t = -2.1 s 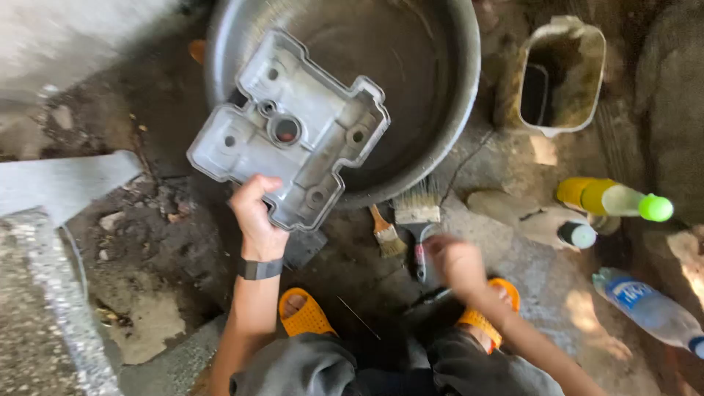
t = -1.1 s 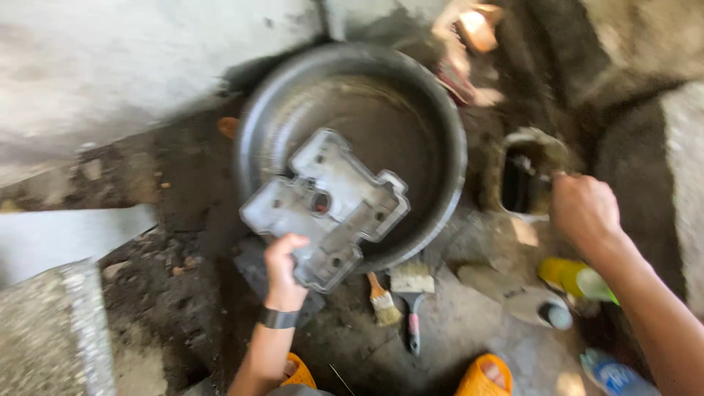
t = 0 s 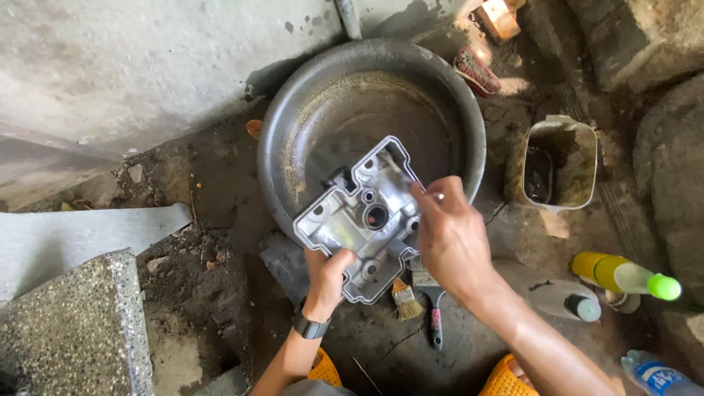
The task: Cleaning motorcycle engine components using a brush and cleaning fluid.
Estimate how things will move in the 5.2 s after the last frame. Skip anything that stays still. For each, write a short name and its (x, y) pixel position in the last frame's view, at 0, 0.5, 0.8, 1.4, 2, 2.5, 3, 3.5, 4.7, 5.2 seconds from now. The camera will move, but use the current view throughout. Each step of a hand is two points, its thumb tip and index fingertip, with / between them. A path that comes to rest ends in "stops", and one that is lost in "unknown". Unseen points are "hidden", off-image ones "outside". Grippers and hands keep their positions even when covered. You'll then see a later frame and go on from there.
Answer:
silver metal engine valve cover: (372, 220) (367, 217) (367, 219) (363, 219) (353, 226) (362, 228) (359, 232) (359, 227) (355, 230) (349, 229)
toothbrush with blue and white handle: (427, 209) (404, 220) (406, 212) (397, 217) (422, 210) (405, 205) (411, 185) (405, 193) (397, 205) (390, 217)
left hand: (347, 249)/(349, 225) (344, 249)/(346, 231) (344, 251)/(338, 227) (342, 250)/(341, 228) (328, 256)/(331, 246) (335, 259)/(336, 249) (325, 256)/(328, 244) (330, 256)/(330, 239) (328, 260)/(328, 240) (325, 259)/(326, 252)
right hand: (431, 216)/(416, 187) (412, 225)/(395, 199) (413, 223)/(397, 200) (409, 224)/(396, 198) (428, 232)/(419, 211) (424, 246)/(413, 204) (430, 208)/(419, 183) (430, 241)/(408, 204) (421, 234)/(407, 196) (397, 225)/(386, 227)

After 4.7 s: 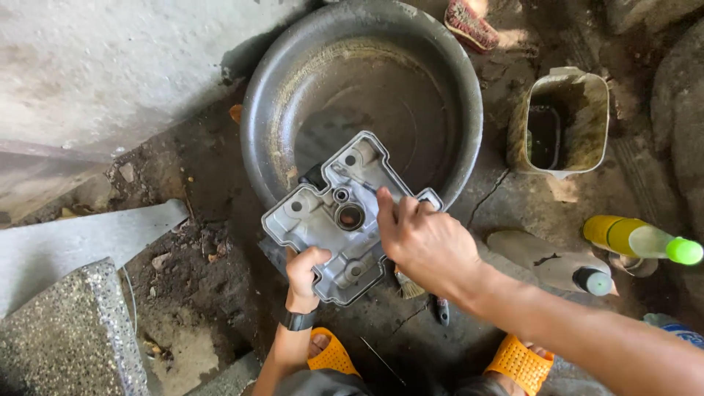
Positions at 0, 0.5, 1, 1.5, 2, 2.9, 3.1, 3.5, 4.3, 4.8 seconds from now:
silver metal engine valve cover: (348, 218) (344, 216) (352, 215) (347, 220) (333, 206) (343, 190) (350, 191) (352, 194) (349, 197) (343, 198)
toothbrush with blue and white handle: (380, 196) (370, 210) (374, 199) (395, 158) (390, 146) (384, 145) (363, 171) (373, 171) (373, 172) (378, 174)
left hand: (320, 250)/(320, 230) (321, 248)/(322, 241) (325, 247)/(326, 232) (326, 223)/(333, 202) (320, 213)/(324, 215) (324, 225)/(322, 205) (343, 230)/(337, 212) (342, 233)/(332, 212) (339, 236)/(336, 222) (343, 232)/(339, 212)
right hand: (410, 223)/(393, 183) (381, 217)/(372, 218) (408, 247)/(382, 197) (424, 181)/(398, 153) (405, 156)/(396, 148) (392, 165)/(384, 150) (374, 182)/(369, 165) (383, 187)/(377, 170) (384, 195)/(370, 177) (402, 209)/(381, 168)

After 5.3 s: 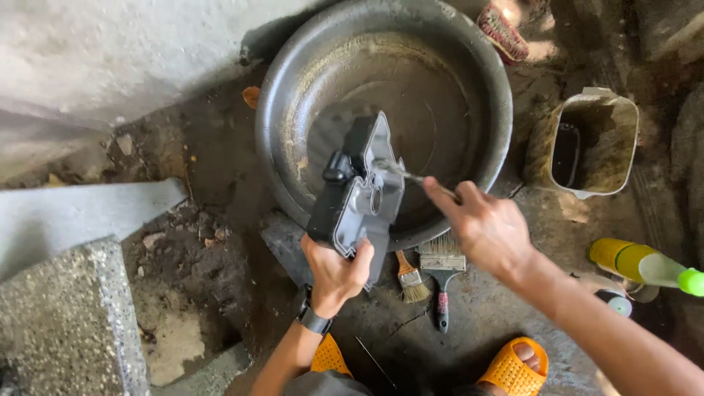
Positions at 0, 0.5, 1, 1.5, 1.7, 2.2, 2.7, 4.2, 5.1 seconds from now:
silver metal engine valve cover: (357, 198) (361, 194) (369, 199) (355, 191) (360, 193) (381, 187) (412, 165) (379, 133) (363, 136)
toothbrush with blue and white handle: (424, 181) (436, 173) (435, 161) (516, 171) (469, 185) (467, 163) (517, 102) (414, 222) (378, 202)
left hand: (364, 235)/(350, 197) (365, 239)/(355, 208) (367, 242)/(352, 207) (326, 232)/(326, 218) (330, 233)/(332, 219) (359, 224)/(352, 196) (329, 209)/(347, 175) (323, 172)/(328, 173) (287, 156)/(302, 154)
right hand: (451, 209)/(428, 176) (469, 193)/(439, 160) (476, 179)/(447, 150) (500, 201)/(492, 199) (454, 206)/(446, 210) (438, 188)/(438, 196) (481, 135)/(479, 140) (455, 265)/(428, 221) (384, 247)/(392, 214)

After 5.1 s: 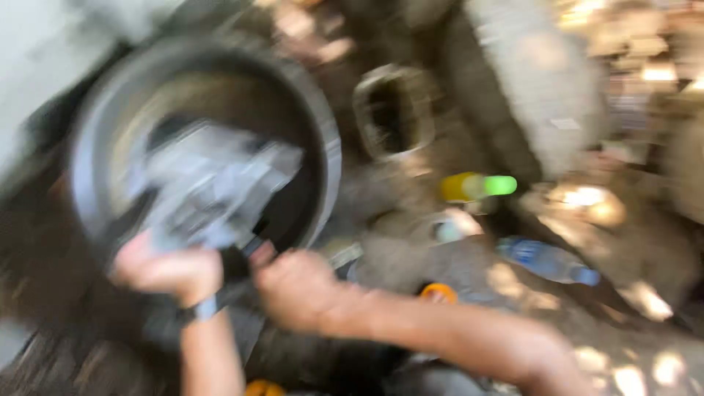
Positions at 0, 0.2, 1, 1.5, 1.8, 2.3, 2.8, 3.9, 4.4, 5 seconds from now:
silver metal engine valve cover: (215, 189) (226, 193) (214, 189) (226, 199) (227, 200) (221, 204) (172, 215) (210, 201) (232, 201) (241, 196)
toothbrush with blue and white handle: (253, 244) (269, 244) (282, 176) (259, 131) (284, 113) (290, 237) (322, 384) stops
small paintbrush with orange handle: (306, 303) (306, 303) (306, 303) (306, 303) (306, 303) (306, 303) (318, 293) (407, 91) (280, 192) (273, 180)
left hand: (135, 244)/(153, 234) (152, 230)/(147, 231) (174, 237)/(187, 230) (208, 224)/(192, 199) (211, 240)/(217, 229) (209, 241)/(199, 232) (147, 248)/(157, 230) (206, 247)/(212, 236) (225, 245)/(231, 245) (239, 247)/(243, 240)
right hand: (270, 285)/(265, 251) (278, 271)/(282, 268) (276, 209)/(282, 191) (284, 178)/(288, 166) (334, 132)/(315, 136) (342, 250)/(333, 224) (311, 290)/(322, 280) (401, 96)/(403, 97) (277, 203)/(260, 191) (275, 181)/(269, 170)

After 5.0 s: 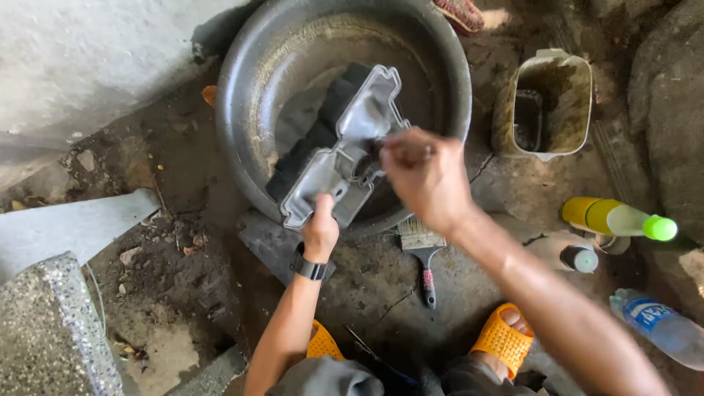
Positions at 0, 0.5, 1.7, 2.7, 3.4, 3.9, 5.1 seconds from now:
silver metal engine valve cover: (339, 151) (333, 161) (335, 162) (355, 162) (341, 163) (349, 173) (350, 174)
small paintbrush with orange handle: (394, 150) (380, 162) (398, 154) (398, 136) (392, 154) (403, 155) (358, 144)
left hand: (322, 198)/(328, 193) (324, 208)/(329, 206) (329, 209)/(333, 213) (337, 202)/(329, 200) (333, 201)/(328, 197) (332, 206)/(333, 212) (339, 205)/(336, 216)
right hand: (393, 150)/(391, 138) (380, 169)/(375, 155) (391, 177)/(378, 168) (410, 154)/(400, 139) (404, 173)/(394, 158) (375, 156)/(374, 141) (358, 164)/(355, 149)

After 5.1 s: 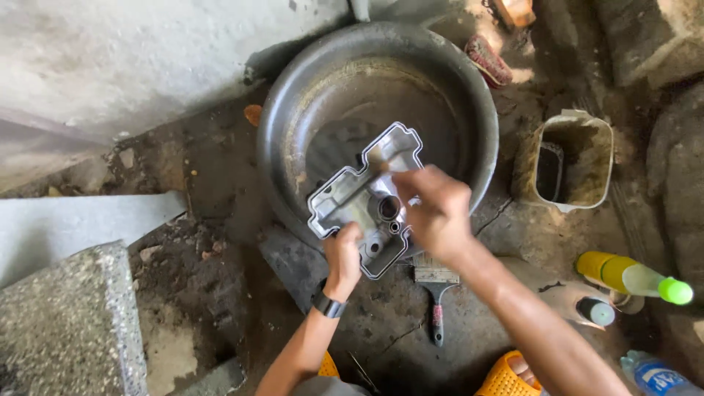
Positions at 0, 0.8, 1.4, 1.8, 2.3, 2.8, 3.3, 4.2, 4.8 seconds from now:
silver metal engine valve cover: (372, 200) (375, 201) (385, 205) (401, 223) (398, 211) (409, 213) (385, 186) (421, 202) (392, 202)
small paintbrush with orange handle: (391, 173) (393, 183) (427, 166) (369, 202) (378, 196) (392, 188) (561, 163) (361, 211) (418, 175)
left hand: (357, 228)/(353, 239) (358, 233)/(355, 226) (358, 227)/(352, 232) (369, 234)/(375, 215) (368, 226)/(374, 212) (378, 230)/(381, 226) (353, 222)/(355, 220) (381, 222)/(388, 214) (370, 221)/(374, 205)
right hand: (388, 191)/(387, 177) (415, 178)/(412, 168) (416, 169)/(412, 158) (388, 245)/(365, 225) (381, 243)/(371, 230) (402, 226)/(392, 210) (549, 179)/(567, 175) (375, 231)/(364, 215) (429, 211)/(405, 192)

